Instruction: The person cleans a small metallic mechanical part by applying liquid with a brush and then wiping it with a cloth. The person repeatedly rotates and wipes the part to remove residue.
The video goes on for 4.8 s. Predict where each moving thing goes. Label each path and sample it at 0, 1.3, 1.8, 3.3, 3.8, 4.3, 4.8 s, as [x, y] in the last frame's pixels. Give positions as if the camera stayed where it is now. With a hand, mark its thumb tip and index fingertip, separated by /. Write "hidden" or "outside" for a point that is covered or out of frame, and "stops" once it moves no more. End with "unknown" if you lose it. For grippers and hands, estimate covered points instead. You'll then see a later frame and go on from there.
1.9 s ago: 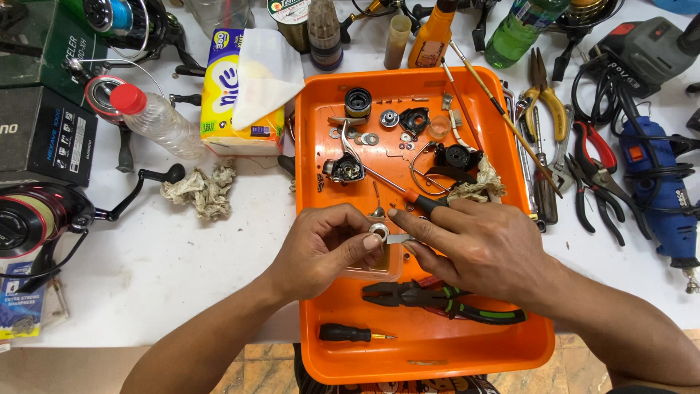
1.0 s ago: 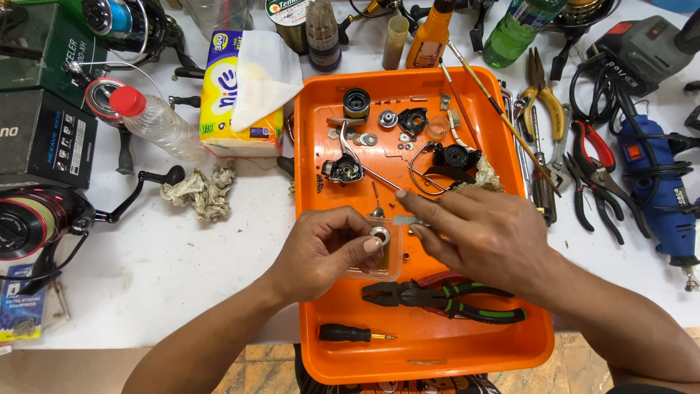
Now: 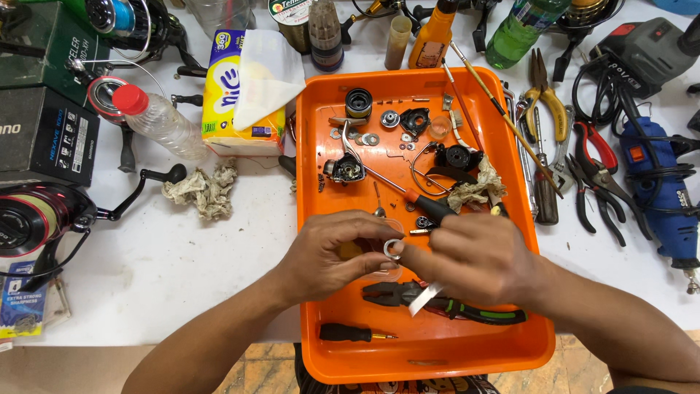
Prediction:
yellow utility knife: [427, 295] [414, 251] [413, 254] [407, 249] stops
left hand: [395, 258]/[400, 233] [393, 259]/[393, 236] [391, 258]/[393, 237] [390, 261]/[393, 241] stops
right hand: [412, 260]/[401, 259] [418, 258]/[429, 245] [416, 263]/[429, 248] [422, 242]/[411, 271] [411, 246]/[422, 281] [416, 241]/[425, 276] [416, 240]/[425, 274]

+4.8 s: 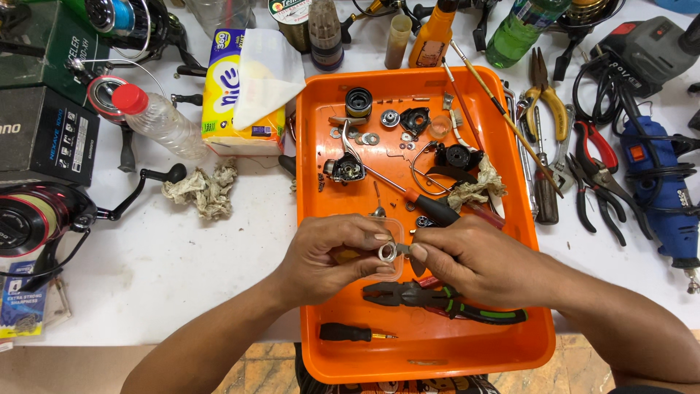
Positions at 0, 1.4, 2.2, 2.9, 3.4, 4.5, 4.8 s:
small silver metal ring: [387, 252] [394, 252] [398, 250] [394, 246] [384, 231] [378, 225] [359, 201]
yellow utility knife: [405, 248] [409, 246] [557, 294] [572, 283] [419, 269] [456, 250] [456, 250]
long yellow-handled paintbrush: [506, 116] [506, 116] [506, 116] [506, 116] [506, 116] [613, 172] [585, 225]
left hand: [389, 263]/[389, 243] [401, 268]/[397, 241] [401, 259]/[396, 244] [400, 256]/[398, 243] [389, 247]/[388, 223] [378, 240]/[380, 217] [361, 214]/[357, 194]
right hand: [417, 240]/[425, 274] [416, 254]/[434, 254] [412, 260]/[430, 254] [422, 257]/[438, 256] [422, 282]/[446, 276] [575, 153]/[554, 140] [495, 238]/[461, 235]

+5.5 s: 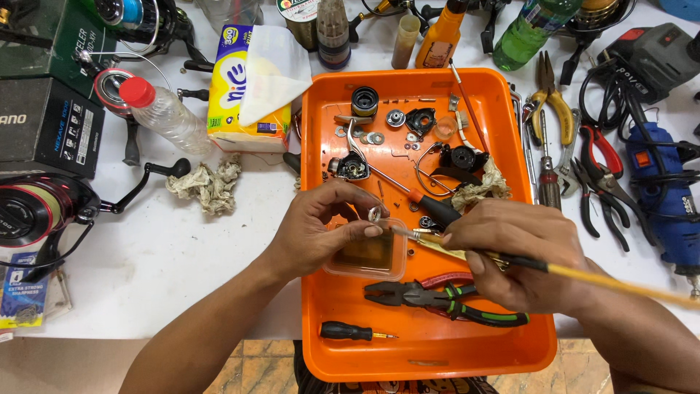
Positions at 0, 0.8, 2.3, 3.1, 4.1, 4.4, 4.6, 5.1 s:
small silver metal ring: [375, 214] [386, 232] [386, 230] [382, 229] [386, 229] [386, 232] [386, 229] [388, 237]
long yellow-handled paintbrush: [552, 268] [555, 246] [559, 248] [555, 238] [557, 289] [561, 226] [561, 279] [565, 171]
left hand: [376, 231]/[375, 206] [387, 239]/[394, 223] [384, 242]/[386, 222] [383, 240]/[386, 221] [385, 240]/[385, 223] [388, 242]/[390, 225] [384, 242]/[387, 222] [388, 244]/[386, 234]
right hand: [468, 251]/[446, 242] [445, 241]/[432, 237] [453, 241]/[439, 236] [475, 239]/[452, 235] [456, 261]/[435, 247] [458, 234]/[442, 231] [451, 256]/[434, 245] [463, 204]/[441, 219]

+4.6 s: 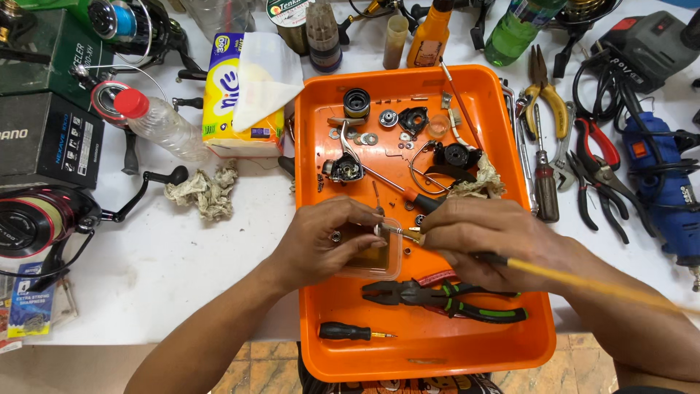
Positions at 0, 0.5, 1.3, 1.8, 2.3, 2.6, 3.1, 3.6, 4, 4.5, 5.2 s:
long yellow-handled paintbrush: [547, 274] [549, 166] [545, 294] [546, 301] [540, 273] [544, 200] [549, 177] [541, 275] [530, 313] [547, 257] [550, 258]
left hand: [377, 242]/[379, 222] [381, 244]/[378, 234] [380, 242]/[382, 223] [379, 242]/[383, 225] [381, 241]/[383, 226] [373, 237]/[376, 228] [371, 240]/[375, 230] [362, 236]/[355, 221] [367, 230]/[359, 214] [380, 236]/[377, 223] [381, 236]/[380, 228]
right hand: [440, 254]/[423, 243] [450, 203]/[431, 218] [444, 267]/[423, 253] [440, 270]/[427, 253] [436, 254]/[423, 249] [450, 218]/[426, 223] [461, 205]/[432, 212] [457, 264]/[427, 246] [431, 270]/[416, 258] [437, 240]/[422, 234] [436, 240]/[427, 232]

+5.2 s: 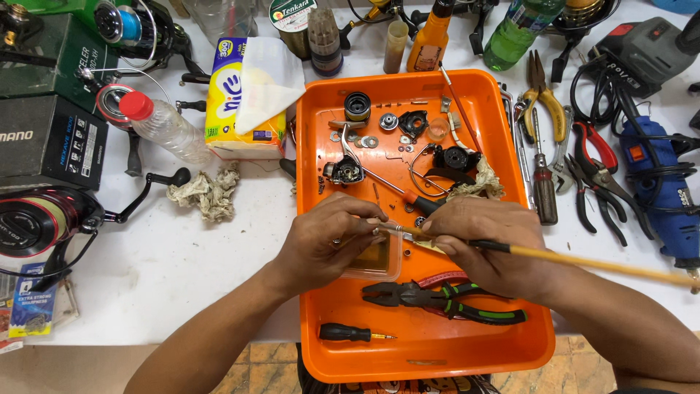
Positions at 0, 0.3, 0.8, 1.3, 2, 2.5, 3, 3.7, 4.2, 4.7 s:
small silver metal ring: [377, 230] [377, 229] [372, 236] [363, 243] [366, 245] [370, 246] [378, 253] [375, 248] stops
long yellow-handled paintbrush: [547, 256] [548, 234] [533, 170] [521, 174] [533, 177] [535, 201] [526, 249] [522, 266] [516, 256] [559, 97]
left hand: [380, 236]/[380, 228] [379, 234]/[384, 232] [373, 238]/[372, 233] [361, 247]/[378, 225] [363, 247]/[373, 228] [366, 254]/[371, 241] [376, 260]/[383, 246] [375, 257]/[380, 239] [373, 249]/[374, 237] [369, 255]/[381, 243]
right hand: [435, 239]/[426, 232] [441, 224]/[427, 227] [467, 189]/[448, 204] [482, 195]/[460, 198] [466, 202]/[451, 210] [445, 232]/[428, 231] [432, 249]/[416, 247] [432, 257]/[421, 254] [429, 249]/[415, 247] [530, 116]/[541, 136]

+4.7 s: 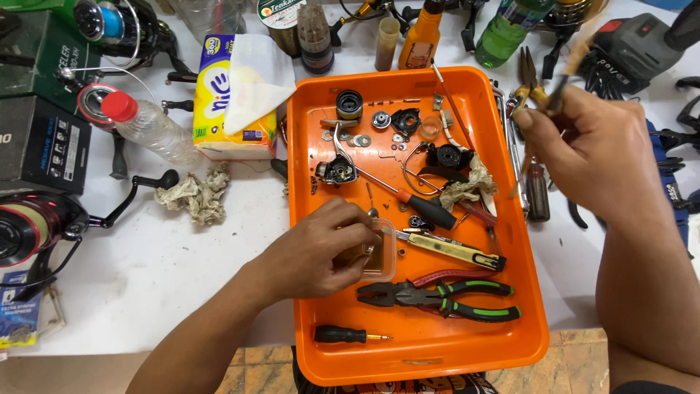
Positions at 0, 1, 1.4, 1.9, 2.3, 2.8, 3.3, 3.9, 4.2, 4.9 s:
long yellow-handled paintbrush: [555, 96] [489, 123] [482, 121] stops
small dark strip of abrasive cloth: [442, 173] [442, 173] [442, 173] [442, 173] [438, 170] [403, 244] [390, 239] [378, 241] [391, 232] [379, 248]
left hand: [364, 256]/[376, 244] [363, 264]/[376, 250] [363, 255]/[371, 248] [366, 259]/[376, 248] [373, 260]/[381, 244] [373, 259]/[378, 234] [374, 265]/[382, 234] [374, 270]/[381, 248] [373, 259]/[380, 235] [379, 256]/[382, 235]
right hand: [523, 114]/[534, 134] [480, 138]/[506, 134] [474, 144]/[487, 141] [454, 192]/[464, 186] [438, 172]/[433, 164] [417, 241]/[403, 237] [412, 239]/[396, 240] [390, 254]/[387, 247] [410, 225]/[398, 226] [393, 257]/[384, 252]

